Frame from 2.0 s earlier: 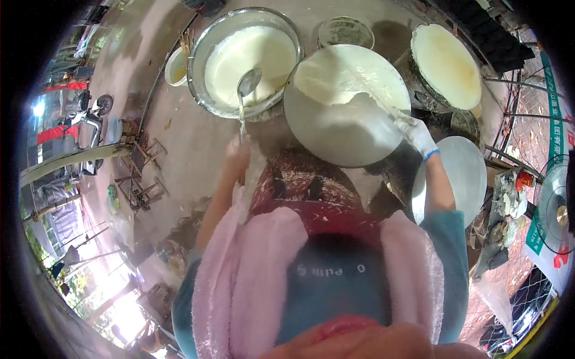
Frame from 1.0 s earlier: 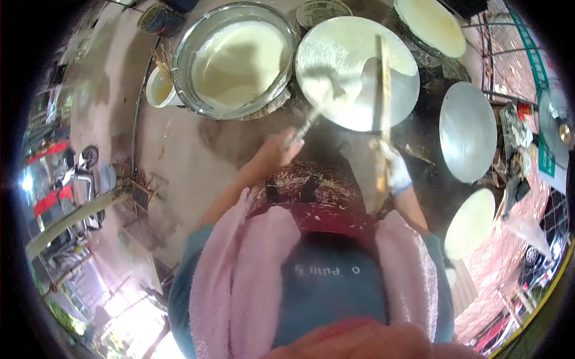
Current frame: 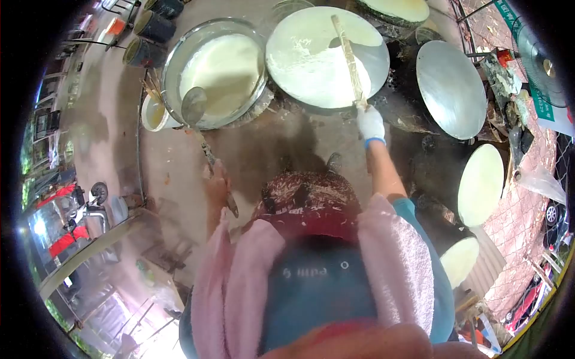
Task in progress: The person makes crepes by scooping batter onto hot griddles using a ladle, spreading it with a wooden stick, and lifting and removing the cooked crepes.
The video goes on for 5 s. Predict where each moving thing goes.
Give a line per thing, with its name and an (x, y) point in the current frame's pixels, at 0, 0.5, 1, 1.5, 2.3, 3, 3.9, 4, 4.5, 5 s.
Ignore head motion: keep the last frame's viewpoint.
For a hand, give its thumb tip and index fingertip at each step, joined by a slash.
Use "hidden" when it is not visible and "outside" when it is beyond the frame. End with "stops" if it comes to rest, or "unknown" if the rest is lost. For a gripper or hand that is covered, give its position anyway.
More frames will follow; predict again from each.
metal ladle: (199, 136) (230, 129) (228, 140) (265, 109) (323, 39) (308, 21) (483, 86) (484, 70) (444, 44) (428, 29)
wooden spreading stick: (353, 76) (369, 75) (364, 30) (367, 90) (363, 104) (335, 92) (484, 131) (486, 129) (474, 92) (481, 105)
left hand: (218, 160)/(222, 165) (252, 162)/(252, 168) (250, 170)/(253, 173) (278, 141)/(280, 146) (320, 48)/(320, 56) (288, 35)/(295, 48) (482, 104)/(477, 103) (480, 91)/(475, 87) (432, 63)/(433, 56) (434, 59)/(434, 67)
right hand: (359, 103)/(362, 110) (380, 95)/(383, 105) (379, 41)/(387, 38) (381, 121)/(377, 121) (348, 140)/(353, 137) (336, 119)/(339, 116) (474, 153)/(480, 152) (476, 148)/(478, 148) (469, 109)/(467, 116) (482, 127)/(479, 127)

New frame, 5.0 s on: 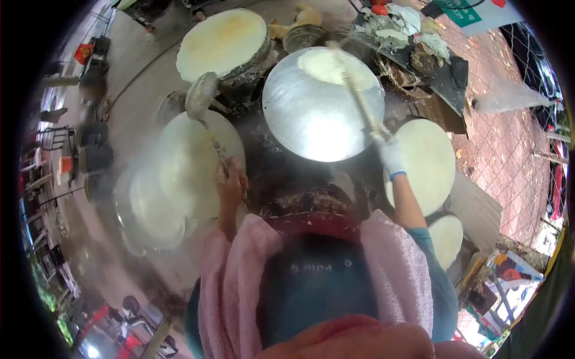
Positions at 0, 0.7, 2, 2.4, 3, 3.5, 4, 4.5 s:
metal ladle: (209, 130) (231, 154) (289, 163) (230, 146) (213, 178) (255, 195) (248, 193) (246, 191)
wooden spreading stick: (361, 103) (347, 115) (353, 146) (278, 140) (315, 148) (361, 135) (367, 95) (388, 116)
left hand: (233, 159)/(240, 164) (252, 177)/(255, 184) (283, 202)/(277, 201) (238, 197)/(235, 191) (230, 214)/(225, 211) (273, 226)/(273, 231) (266, 228)/(263, 226) (264, 225)/(264, 229)
right hand: (373, 131)/(372, 128) (371, 127)/(366, 127) (387, 157)/(384, 150) (284, 158)/(281, 160) (324, 177)/(329, 178) (372, 162)/(375, 162) (382, 125)/(389, 118) (386, 154)/(386, 143)

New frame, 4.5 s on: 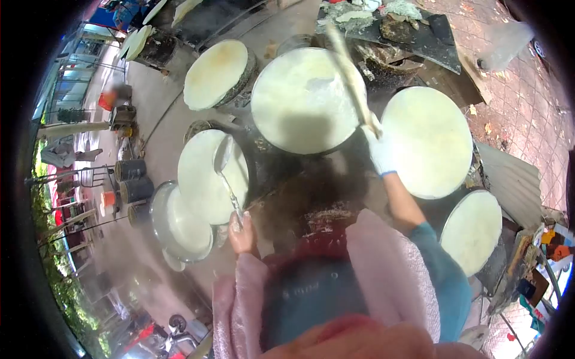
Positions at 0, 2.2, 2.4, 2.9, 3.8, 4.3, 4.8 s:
metal ladle: (226, 182) (257, 129) (323, 145) (463, 233) (489, 257) (470, 309) (476, 309)
wooden spreading stick: (355, 88) (306, 194) (360, 221) (484, 282) outside (409, 356) (427, 357)
large round cooked crepe: (472, 232) (472, 232) (472, 232) (470, 238) (452, 324) outside outside
left hand: (246, 212)/(246, 216) (240, 148)/(253, 150) (297, 153)/(310, 161) (444, 235)/(446, 248) (482, 252)/(476, 259) (465, 308)/(460, 312) (474, 305)/(468, 311)
right hand: (364, 126)/(367, 117) (318, 208)/(325, 196) (363, 248)/(371, 237) (461, 279)/(463, 287) (443, 356)/(442, 358) (404, 347)/(400, 349) (418, 348)/(417, 348)

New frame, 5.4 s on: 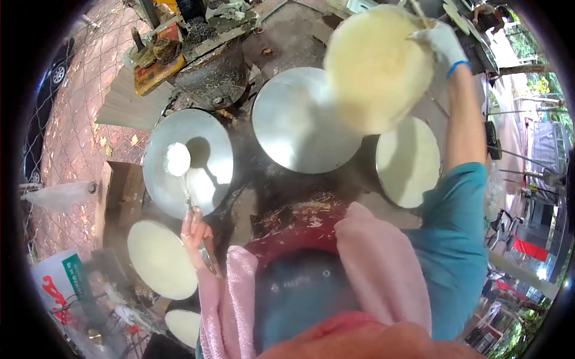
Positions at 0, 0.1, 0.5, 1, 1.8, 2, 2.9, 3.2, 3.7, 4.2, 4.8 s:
metal ladle: (186, 188) (189, 194) (241, 252) (294, 335) (322, 345) (338, 338) outside outside (286, 357) (176, 193) (140, 165)
wooden spreading stick: (420, 13) (438, 1) (352, 46) (316, 80) (318, 321) (327, 326) (335, 338) (316, 326) (309, 245) (255, 139) (202, 145)
large round cooked crepe: (377, 70) (412, 47) (385, 35) (378, 34) stops
left hand: (186, 214)/(195, 208) (191, 221)/(200, 214) (252, 277)/(256, 265) (310, 337)/(314, 333) (335, 342)/(336, 341) (347, 334)/(350, 332) outside outside outside/(297, 355) (180, 201)/(190, 197) (160, 179)/(157, 177)
right hand: (414, 33)/(416, 26) (433, 14)/(431, 4) (384, 49)/(382, 47) (354, 109)/(352, 96) (342, 314)/(332, 314) (348, 319)/(337, 321) (363, 317)/(353, 319) (348, 312)/(338, 309) (348, 254)/(342, 241) (293, 161)/(288, 152) (221, 171)/(228, 162)

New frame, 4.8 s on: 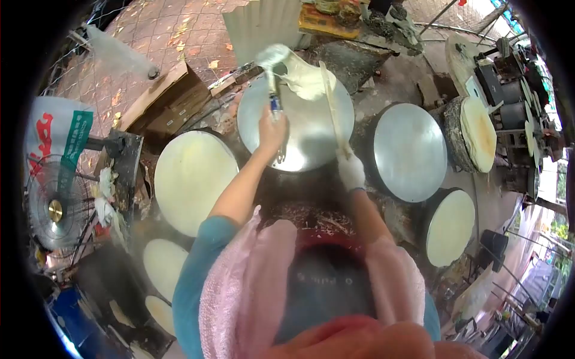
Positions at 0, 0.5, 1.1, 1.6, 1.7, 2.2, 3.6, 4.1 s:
metal ladle: (271, 83) (238, 111) (211, 155) (220, 163) (218, 164) (225, 168) (259, 167) (199, 190)
wooden spreading stick: (334, 117) (317, 101) (324, 100) (306, 101) (315, 94) (314, 89) (319, 139) (308, 156)
left hand: (282, 112)/(277, 107) (249, 143)/(250, 149) (230, 181)/(235, 187) (240, 182)/(245, 188) (239, 182)/(244, 189) (245, 187)/(248, 197) (258, 196)/(256, 196) (213, 221)/(216, 223)
right hand: (338, 152)/(343, 148) (331, 134)/(336, 132) (344, 124)/(344, 128) (345, 115)/(341, 116) (353, 103)/(349, 101) (347, 98)/(343, 97) (323, 168)/(316, 169) (306, 172)/(305, 178)

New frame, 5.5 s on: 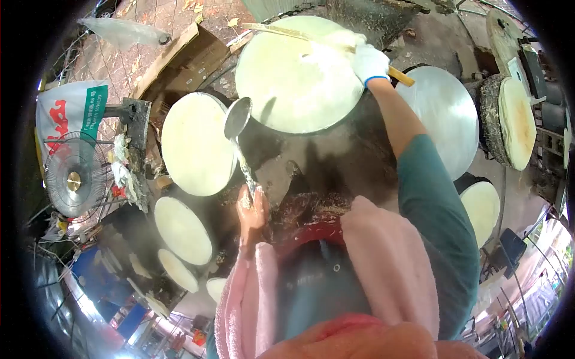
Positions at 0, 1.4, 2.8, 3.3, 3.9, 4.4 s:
metal ladle: (240, 154) (275, 97) (438, 73) (387, 79) (389, 117) (383, 135)
wooden spreading stick: (325, 44) (302, 149) (470, 168) (463, 144) (464, 144) (468, 141)
left hand: (259, 186)/(261, 187) (281, 104)/(283, 106) (420, 105)/(412, 110) (381, 114)/(377, 117) (389, 151)/(385, 158) (384, 162)/(378, 168)
right hand: (349, 58)/(359, 53) (309, 150)/(311, 143) (451, 191)/(452, 186) (454, 178)/(449, 173) (471, 173)/(468, 166) (476, 165)/(472, 164)

